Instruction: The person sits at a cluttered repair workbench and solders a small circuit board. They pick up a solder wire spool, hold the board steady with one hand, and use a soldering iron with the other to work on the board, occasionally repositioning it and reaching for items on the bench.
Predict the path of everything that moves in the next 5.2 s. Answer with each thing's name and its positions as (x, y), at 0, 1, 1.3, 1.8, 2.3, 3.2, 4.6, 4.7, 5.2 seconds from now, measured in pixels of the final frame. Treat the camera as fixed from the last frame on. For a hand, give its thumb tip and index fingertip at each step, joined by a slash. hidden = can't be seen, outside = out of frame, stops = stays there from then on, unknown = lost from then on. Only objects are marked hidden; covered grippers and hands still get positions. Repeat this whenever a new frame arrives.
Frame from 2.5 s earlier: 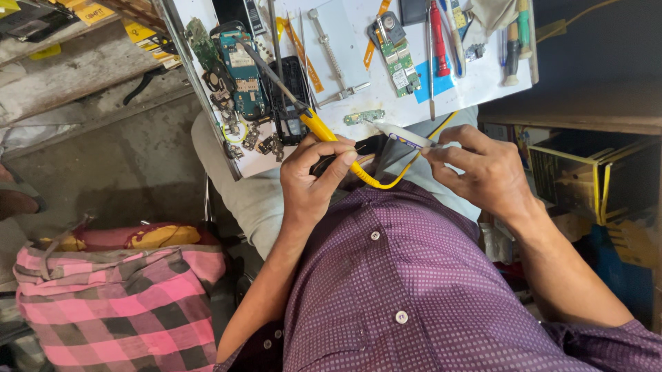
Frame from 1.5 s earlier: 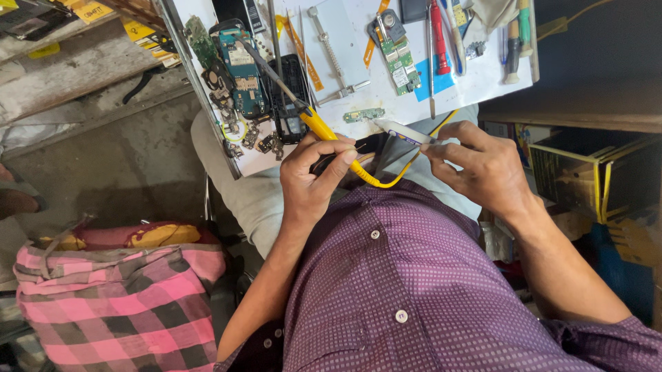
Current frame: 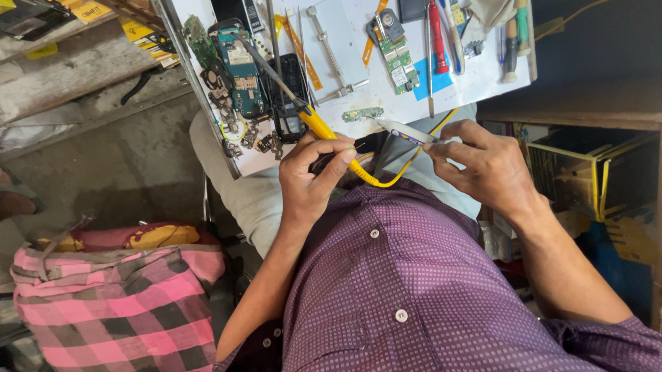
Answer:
yellow soldering iron: (318, 124) (317, 124) (323, 128) (314, 124) (344, 112) (437, 85) outside outside outside
white and blue glue tube: (409, 133) (413, 136) (529, 52) outside outside outside stops
black tweezers: (323, 161) (323, 161) (321, 161) (316, 161) (338, 147) (420, 138) (320, 164) (319, 164) (310, 165)
left hand: (350, 153)/(347, 146) (349, 155)/(347, 148) (346, 152)/(344, 146) (341, 154)/(341, 147) (367, 142)/(365, 134) (462, 144)/(464, 128) (350, 156)/(349, 152) (348, 155)/(348, 153) (337, 156)/(338, 155)
right hand: (435, 158)/(432, 149) (442, 163)/(440, 151) (532, 96)/(548, 78) outside (466, 29)/(482, 13) (431, 136)/(481, 90) outside outside outside

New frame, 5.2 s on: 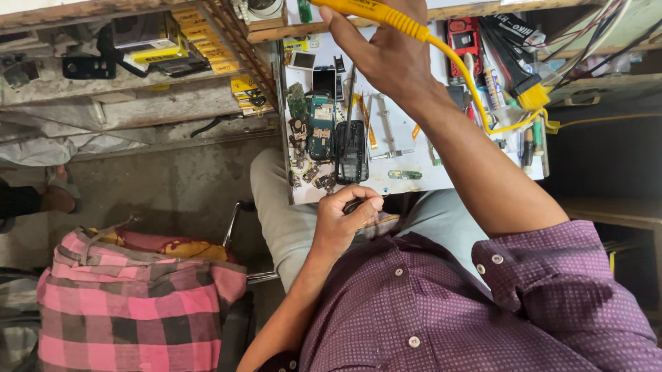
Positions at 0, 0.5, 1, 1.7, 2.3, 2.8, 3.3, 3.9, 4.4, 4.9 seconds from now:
yellow soldering iron: (357, 6) (497, 101) (599, 171) (554, 219) (551, 209) (516, 214) (488, 208) (483, 207) (481, 207) (470, 205)
black tweezers: (353, 206) (349, 194) (376, 188) (376, 193) (386, 185) hidden hidden hidden hidden hidden
left hand: (377, 202)/(378, 202) (371, 188)/(372, 186) (394, 186)/(392, 184) (391, 186)/(388, 181) (397, 179)/(395, 177) (399, 178)/(397, 179) (401, 178)/(396, 178) (401, 179)/(397, 180) stops

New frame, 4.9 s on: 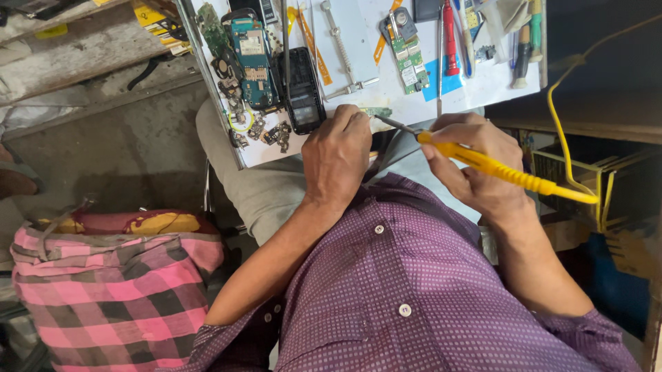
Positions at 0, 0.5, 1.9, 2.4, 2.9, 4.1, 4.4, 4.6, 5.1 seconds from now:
yellow soldering iron: (448, 148) (439, 142) (477, 159) (467, 160) (459, 157) (440, 145) (441, 146) (448, 148) (488, 157)
right hand: (423, 145)/(444, 131) (416, 140)/(435, 122) (450, 151)/(479, 140) (443, 153)/(470, 142) (437, 151)/(461, 140) (411, 146)/(433, 130) (413, 142)/(435, 129) (421, 141)/(445, 129) (459, 144)/(491, 135)

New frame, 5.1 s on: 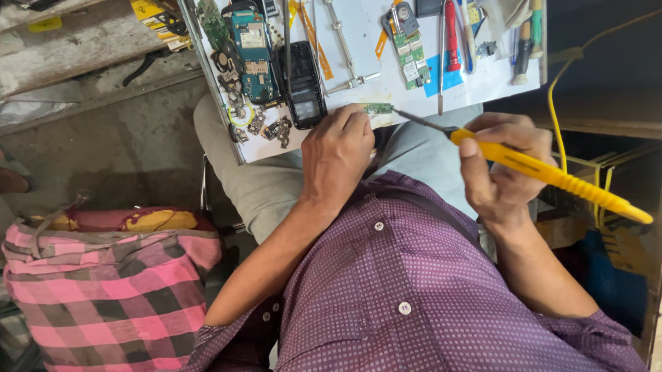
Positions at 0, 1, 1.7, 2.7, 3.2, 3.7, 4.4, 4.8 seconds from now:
yellow soldering iron: (489, 150) (497, 146) (519, 145) (469, 142) (457, 139) stops
left hand: (363, 121)/(361, 121) (368, 127)/(364, 121) (359, 122)/(354, 118) (361, 111)/(359, 106) stops
right hand: (460, 138)/(492, 128) (477, 135)/(501, 134) (504, 135)/(531, 130) (448, 135)/(472, 127) (437, 132)/(459, 124) stops

